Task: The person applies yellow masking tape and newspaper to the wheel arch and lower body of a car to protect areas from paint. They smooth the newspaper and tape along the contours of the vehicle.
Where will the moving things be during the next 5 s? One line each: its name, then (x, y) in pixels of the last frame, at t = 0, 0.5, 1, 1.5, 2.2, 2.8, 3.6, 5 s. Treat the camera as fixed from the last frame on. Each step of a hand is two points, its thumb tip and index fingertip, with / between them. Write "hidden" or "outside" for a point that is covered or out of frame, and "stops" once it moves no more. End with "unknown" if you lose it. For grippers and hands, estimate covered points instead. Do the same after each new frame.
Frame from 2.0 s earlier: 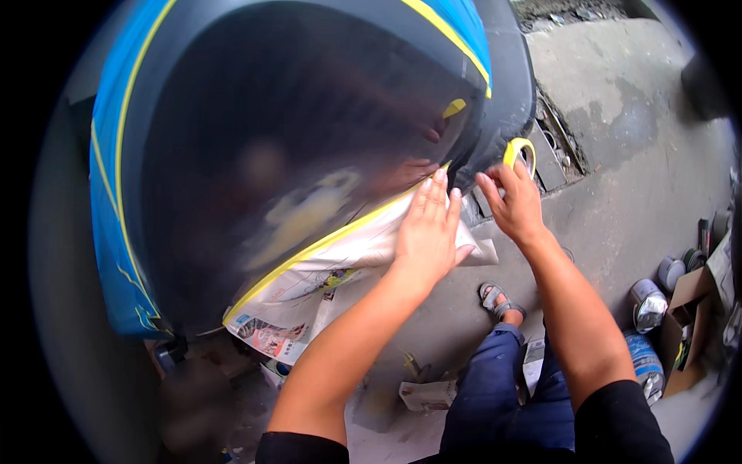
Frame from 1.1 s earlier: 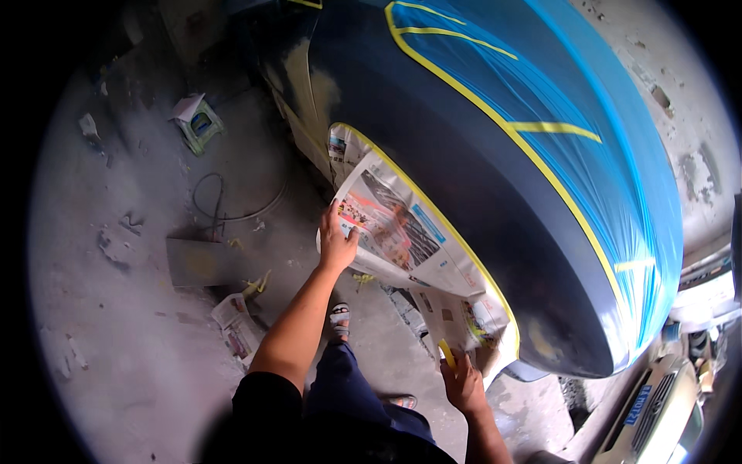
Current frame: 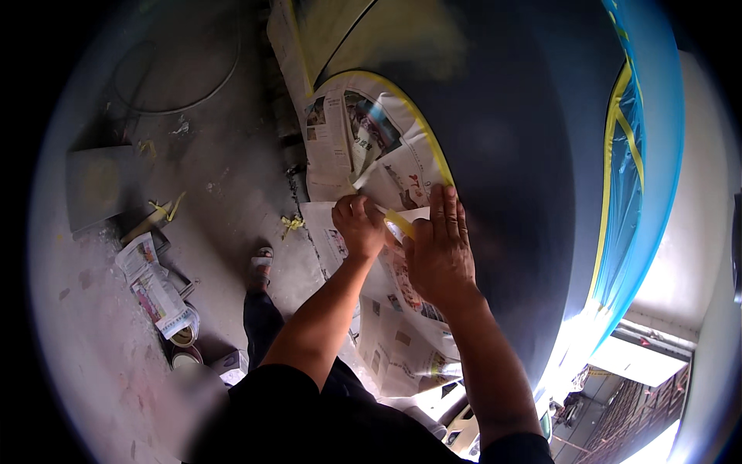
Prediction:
yellow masking tape roll: (398, 229) (422, 276) (402, 251) (388, 256) (467, 284) (543, 331) (558, 289) (497, 287)
newspaper sheet: (394, 304) (396, 301) (399, 292) (385, 286) (404, 282) (418, 288) (419, 284) (408, 293)
left hand: (369, 209)/(361, 197) (379, 239)/(359, 221) (366, 211)/(364, 209) (374, 246)/(375, 242) (365, 202)/(366, 203) (352, 194)/(353, 198) (355, 193)/(359, 196) (402, 214)/(395, 195)
right hand: (411, 236)/(424, 223) (421, 285)/(425, 272) (396, 260)/(405, 247) (379, 266)/(386, 248) (469, 321)/(468, 286) (540, 332)/(549, 298) (557, 343)/(577, 313) (495, 326)/(502, 301)

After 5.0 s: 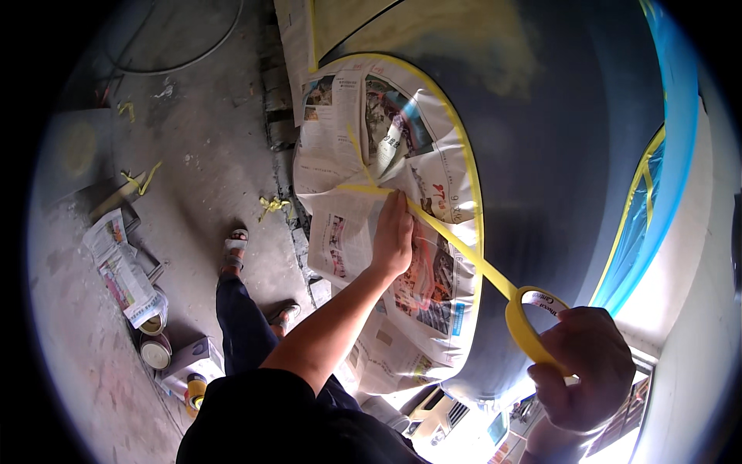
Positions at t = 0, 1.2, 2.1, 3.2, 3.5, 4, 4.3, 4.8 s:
yellow masking tape roll: (543, 329) (581, 276) (571, 271) (558, 286) (553, 291) (404, 389) (393, 410) (351, 447)
left hand: (407, 218)/(400, 195) (430, 239)/(431, 214) (449, 257)/(456, 227) (462, 211)/(441, 209) (461, 210)/(441, 210) (456, 213)/(433, 210) (451, 203)/(425, 199) (431, 225)/(416, 208)
right hand: (536, 363)/(549, 344) (575, 291)/(583, 270) (561, 282)/(573, 266) (549, 300)/(560, 282) (532, 310)/(544, 294) (383, 404)/(384, 397) (386, 414)/(389, 413) (347, 445)/(349, 443)

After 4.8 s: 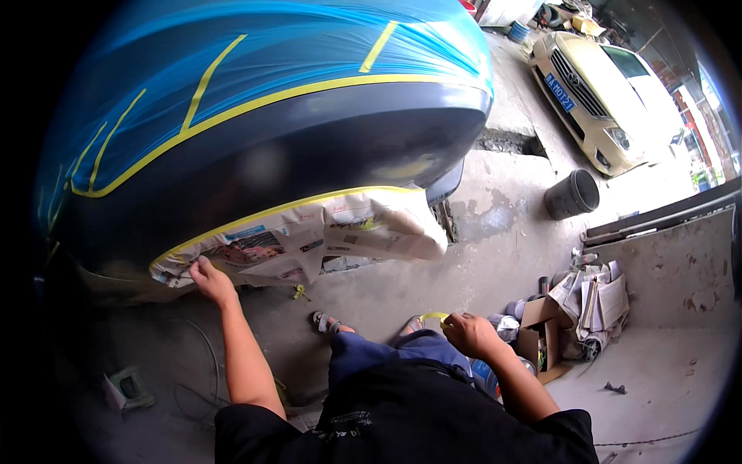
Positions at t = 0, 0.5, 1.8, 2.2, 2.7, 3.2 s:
yellow masking tape roll: (456, 325) (482, 315) (466, 235) (458, 213) (437, 200) (434, 194)
newspaper sheet: (330, 235) (341, 232) (363, 227) (349, 219) (360, 222) (360, 225)
left hand: (204, 256)/(205, 258) (403, 249)/(405, 230) (419, 227)/(405, 219) (421, 201)/(416, 188) (411, 206)/(413, 194) (390, 201)/(387, 188)
right hand: (446, 330)/(450, 325) (475, 317)/(475, 309) (450, 232)/(432, 216) (448, 204)/(437, 194) (443, 188)/(436, 192) (437, 186)/(433, 187)

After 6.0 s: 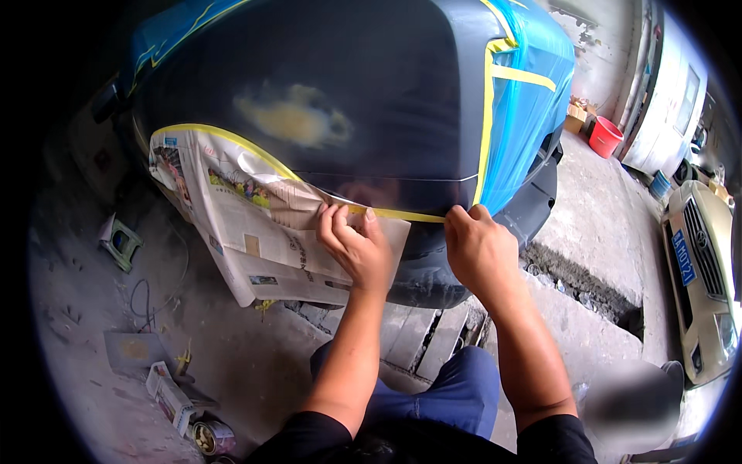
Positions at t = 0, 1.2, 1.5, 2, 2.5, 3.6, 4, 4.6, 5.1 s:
yellow masking tape roll: (473, 230) (468, 274) (391, 250) (417, 221) (404, 214) (403, 213) (398, 216) (398, 224) (396, 232)
newspaper sheet: (296, 232) (282, 226) stops
left hand: (368, 212)/(342, 205) (400, 238)/(343, 211) (381, 260)/(374, 239) (300, 183)/(293, 189) (298, 171)/(290, 179) (303, 202)/(303, 178) (306, 204)/(306, 176) stops
right hand: (453, 225)/(458, 227) (481, 285)/(474, 257) (396, 280)/(389, 205) (398, 197)/(406, 193) (389, 189)/(406, 193) (388, 196)/(405, 196) (384, 205)/(400, 208) (382, 216)/(400, 217) (380, 227)/(397, 225)

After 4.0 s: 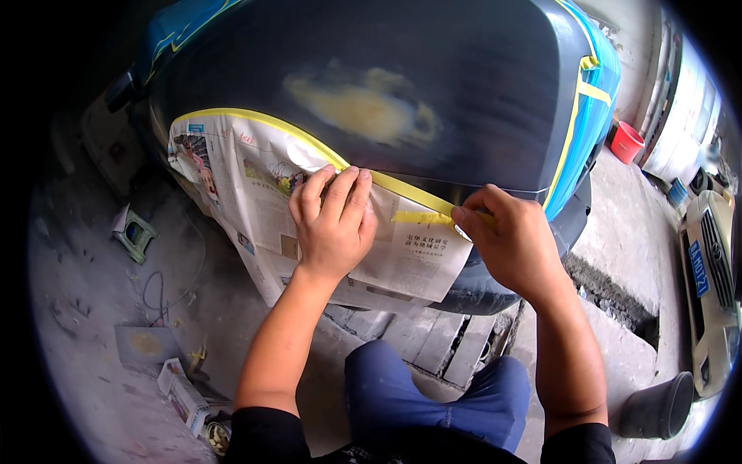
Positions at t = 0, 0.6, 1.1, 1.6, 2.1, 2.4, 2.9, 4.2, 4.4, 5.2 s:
yellow masking tape roll: (473, 225) (470, 233) (466, 240) (473, 231) (473, 226) (474, 226) (475, 224) (486, 227) (478, 242) (486, 243)
left hand: (363, 205)/(366, 173) (366, 206)/(369, 174) (362, 208)/(371, 174) (378, 213)/(373, 174) (347, 206)/(353, 173) (346, 206)/(345, 174) (378, 214)/(374, 174) stops
right hand: (461, 212)/(474, 216) (455, 224)/(471, 226) (449, 235)/(465, 234) (457, 224)/(480, 227) (457, 219)/(480, 225) (456, 219)/(480, 225) (460, 215)/(482, 221) (459, 249)/(468, 246) (449, 259)/(461, 262) (460, 243)/(476, 248)

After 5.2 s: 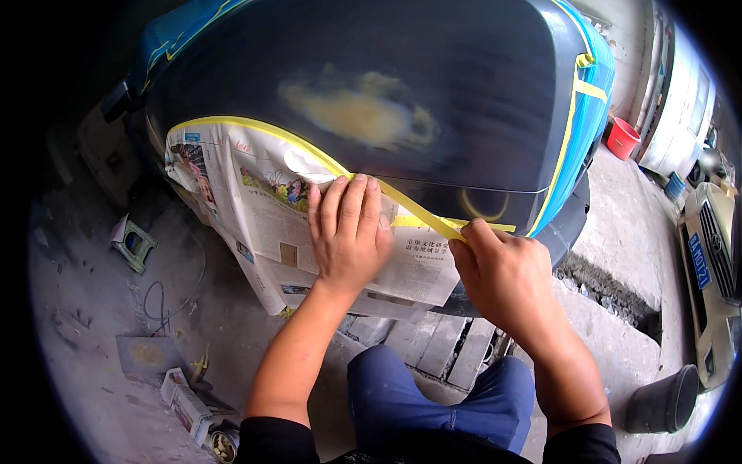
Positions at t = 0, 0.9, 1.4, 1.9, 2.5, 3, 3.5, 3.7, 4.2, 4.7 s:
yellow masking tape roll: (487, 245) (499, 224) (469, 238) (485, 228) (499, 212) (496, 218) (493, 222) (495, 220) (487, 247) (495, 223)
left hand: (379, 219)/(373, 181) (391, 223)/(377, 185) (399, 220)/(379, 185) (398, 229)/(383, 186) (405, 223)/(385, 182) (395, 222)/(381, 180) (394, 221)/(387, 178) (388, 220)/(386, 179) (383, 217)/(380, 178) (391, 218)/(386, 179)
right hand: (461, 246)/(477, 250) (460, 258)/(459, 232) (435, 291)/(430, 269) (442, 275)/(446, 267) (458, 252)/(462, 244) (478, 214)/(484, 209) (478, 209)/(487, 208) (479, 213)/(488, 209) (460, 256)/(457, 229) (481, 219)/(479, 211)

